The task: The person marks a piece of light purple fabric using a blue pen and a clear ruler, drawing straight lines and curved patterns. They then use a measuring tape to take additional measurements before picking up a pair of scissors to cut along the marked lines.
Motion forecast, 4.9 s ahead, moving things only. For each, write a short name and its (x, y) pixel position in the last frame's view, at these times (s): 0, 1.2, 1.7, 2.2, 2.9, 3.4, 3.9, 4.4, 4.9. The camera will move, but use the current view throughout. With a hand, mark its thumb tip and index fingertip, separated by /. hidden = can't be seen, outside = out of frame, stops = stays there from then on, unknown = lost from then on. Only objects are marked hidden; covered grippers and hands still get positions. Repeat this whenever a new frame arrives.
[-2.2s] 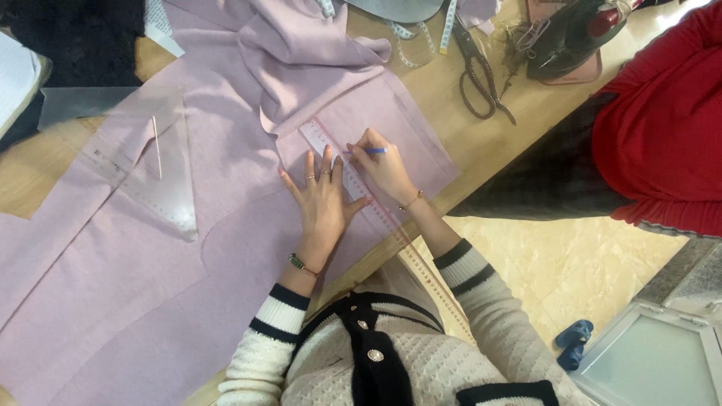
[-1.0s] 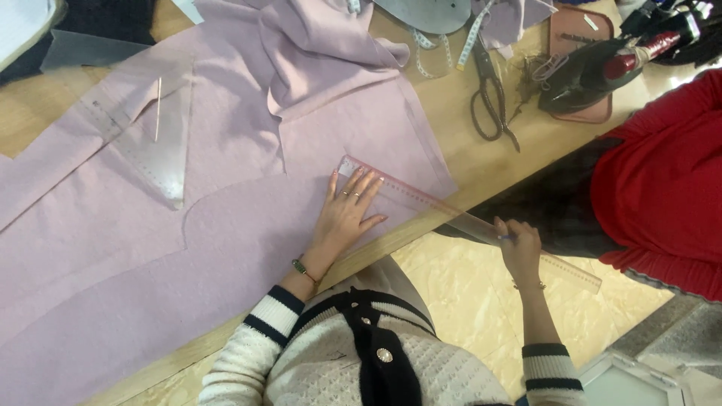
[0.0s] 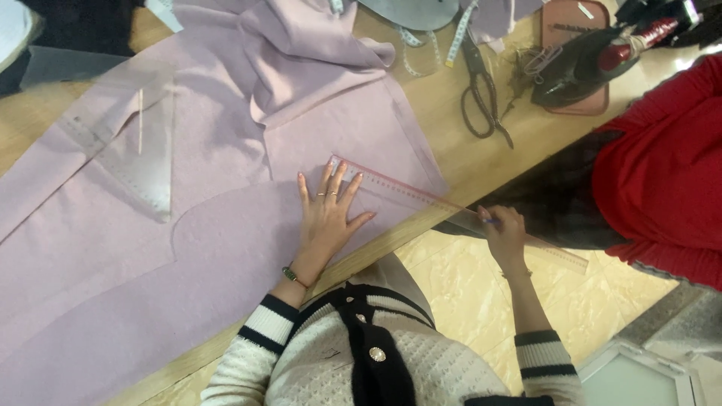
long clear ruler with red markings: (457, 214) (451, 239) (449, 236) (449, 232) (455, 236) (460, 226) (455, 218) (461, 215) (459, 212)
blue pen: (493, 221) (474, 260) (496, 218) (461, 188) (481, 214) (493, 231) (492, 223) (496, 218) (492, 213)
left hand: (376, 214)/(362, 174) (432, 189)/(405, 145) (425, 189)/(402, 145) (425, 187)/(402, 145) (427, 187)/(401, 145) (381, 219)/(360, 183) stops
right hand: (479, 208)/(481, 217) (464, 248)/(457, 254) (513, 209)/(480, 206) (461, 182)/(450, 183) (484, 240)/(474, 237) (475, 221)/(478, 227) (475, 213)/(477, 218) (477, 206)/(479, 212) (475, 205)/(477, 210)

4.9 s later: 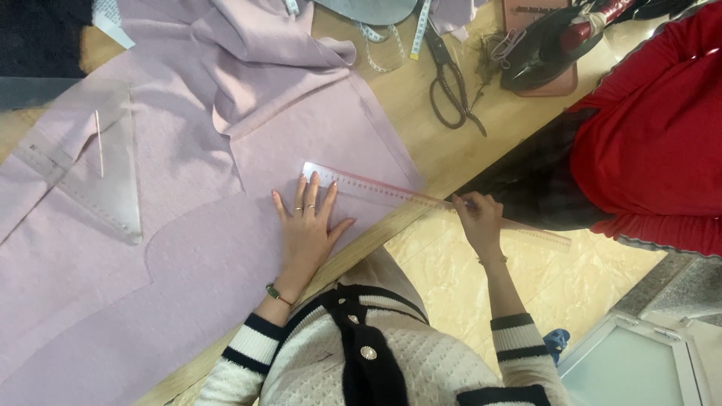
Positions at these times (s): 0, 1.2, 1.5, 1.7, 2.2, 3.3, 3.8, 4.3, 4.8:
long clear ruler with red markings: (435, 208) (433, 210) (432, 209) (433, 209) (434, 208) (432, 209) (434, 207) (396, 249) (376, 269)
blue pen: (469, 205) (462, 207) (461, 206) (462, 206) (465, 204) (388, 181) (471, 210) (439, 265) (413, 283)
left hand: (355, 221)/(335, 186) (353, 219)/(332, 184) (353, 220)/(333, 184) (353, 221)/(335, 184) (354, 221)/(336, 185) (367, 235)/(355, 189) (368, 236)/(356, 189) (347, 233)/(337, 196) (328, 225)/(319, 189)
right hand: (451, 199)/(455, 203) (446, 199)/(446, 203) (444, 199)/(445, 202) (445, 198)/(447, 202) (452, 192)/(452, 198) (390, 179)/(390, 176) (471, 206)/(465, 199) (422, 265)/(415, 267) (393, 282)/(389, 287)

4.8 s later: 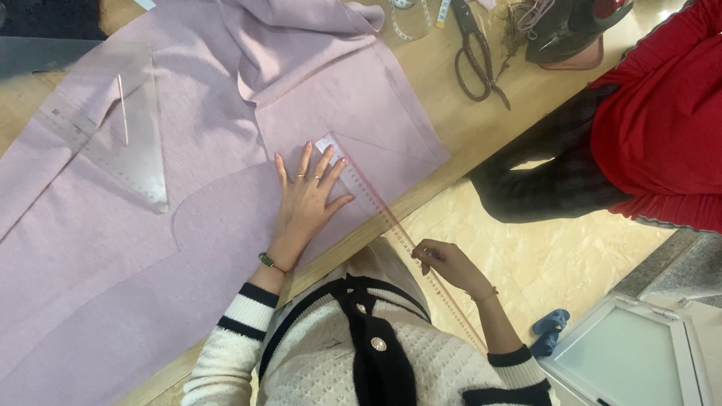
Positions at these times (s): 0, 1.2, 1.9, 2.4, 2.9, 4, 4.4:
long clear ruler with red markings: (400, 240) (392, 241) (384, 238) (353, 202) outside (189, 358) (191, 362)
blue pen: (435, 255) (365, 144) hidden hidden (236, 291) (155, 290) (157, 296)
left hand: (355, 196)/(345, 160) (352, 196)/(343, 162) (351, 196)/(341, 162) (324, 212)/(288, 175) outside (193, 359)/(177, 347) (191, 359)/(174, 347)
right hand: (416, 254)/(411, 259) (377, 134)/(363, 141) (410, 156)/(404, 152) (386, 245)/(378, 251) (225, 261)/(219, 275) (163, 288)/(151, 285) (164, 298)/(153, 292)

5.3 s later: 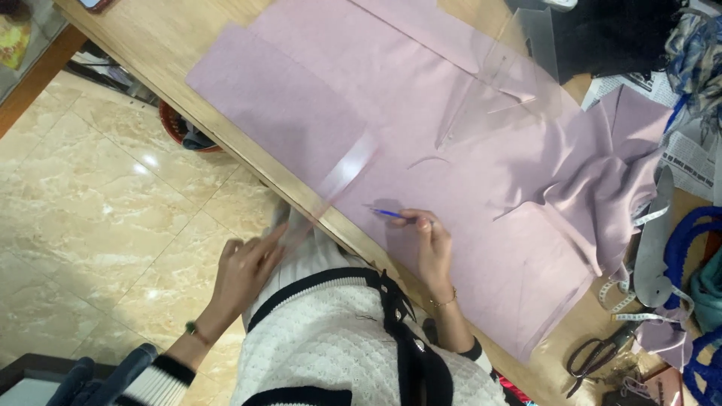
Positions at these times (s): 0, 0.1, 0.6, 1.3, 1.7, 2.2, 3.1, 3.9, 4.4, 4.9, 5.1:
long clear ruler with red markings: (289, 238) (281, 252) (273, 261) (277, 255) (303, 220) (403, 208) (405, 199) stops
blue pen: (394, 214) (398, 210) (384, 174) hidden hidden hidden hidden hidden (420, 186) (392, 170) (397, 173)
left hand: (282, 251)/(286, 229) (274, 267)/(276, 246) (270, 269)/(271, 250) (275, 269)/(275, 247) (377, 244)/(403, 237) (388, 229)/(397, 205) (371, 225)/(368, 183) (374, 227)/(371, 183) (376, 227)/(374, 184) (387, 235)/(386, 198) (397, 244)/(400, 209)
right hand: (425, 215)/(400, 212) (429, 209)/(402, 208) (406, 175)/(385, 170) (406, 190)/(399, 194) (421, 269)/(436, 236) (499, 279)/(528, 263) (514, 278)/(542, 272) (523, 276)/(552, 266) (432, 188)/(418, 186) (396, 164)/(381, 165) (396, 169)/(388, 168)

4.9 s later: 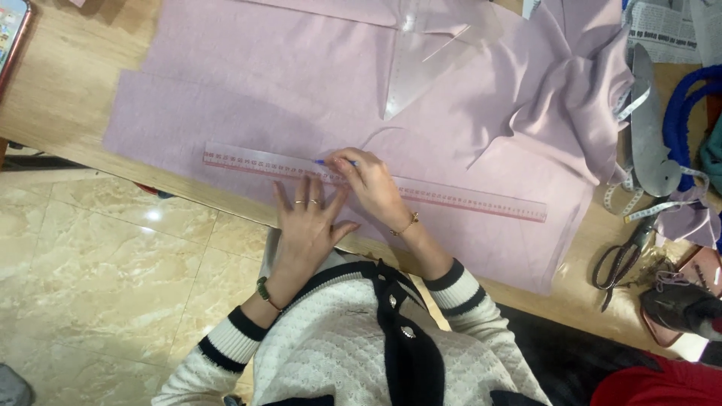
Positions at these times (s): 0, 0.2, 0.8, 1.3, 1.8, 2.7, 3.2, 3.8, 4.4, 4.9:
long clear ruler with red markings: (372, 184) (373, 183) (364, 183) (386, 185) (397, 118) (425, 98) (481, 145) (442, 275) stops
blue pen: (334, 164) (340, 164) (525, 200) (541, 233) (556, 261) (569, 270) (563, 282) (593, 306) (583, 285) (581, 280)
left hand: (361, 225)/(347, 189) (376, 229)/(367, 193) (433, 242)/(439, 203) (430, 209)/(420, 182) (451, 128)/(440, 116) (451, 117)/(456, 91) (473, 160)/(503, 122) (432, 284)/(454, 267) stops
right hand: (334, 156)/(323, 161) (337, 161)/(331, 161) (529, 194)/(517, 200) (577, 228)/(564, 217) (594, 278)/(558, 259) (571, 258)/(564, 266) (566, 273)/(557, 281) (601, 299)/(586, 304) (589, 278)/(575, 280) (587, 271)/(574, 276)

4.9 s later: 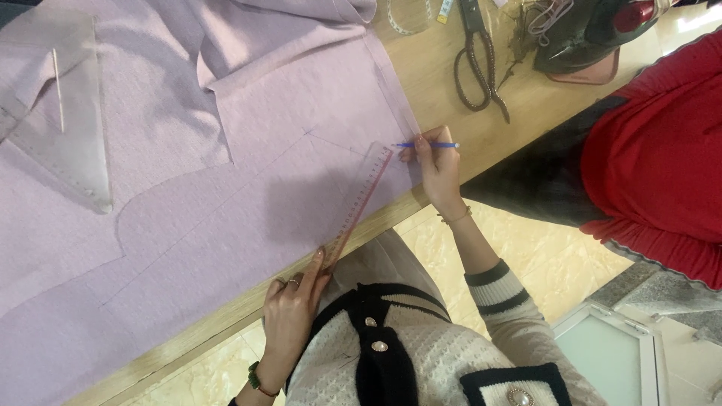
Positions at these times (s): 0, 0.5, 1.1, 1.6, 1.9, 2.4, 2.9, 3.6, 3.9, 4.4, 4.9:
long clear ruler with red markings: (320, 262) (325, 263) (292, 248) (100, 124) (85, 125) stops
blue pen: (426, 145) (422, 145) (457, 183) (356, 202) (335, 165) (321, 153) (347, 169) (365, 176) (331, 161) (364, 175) (377, 176)
left hand: (325, 276)/(318, 251) (326, 277)/(319, 253) (291, 267)/(287, 241) (147, 111)/(129, 75) (272, 143)/(285, 120) (282, 133)/(295, 107) stops
right hand: (420, 134)/(420, 146) (414, 137)/(415, 146) (452, 175)/(446, 177) (347, 199)/(348, 198) (329, 154)/(332, 157) (317, 139)/(319, 146) (346, 157)/(345, 163) (361, 163)/(362, 168) (327, 149)/(328, 156) (360, 161)/(361, 166) (377, 161)/(376, 166)

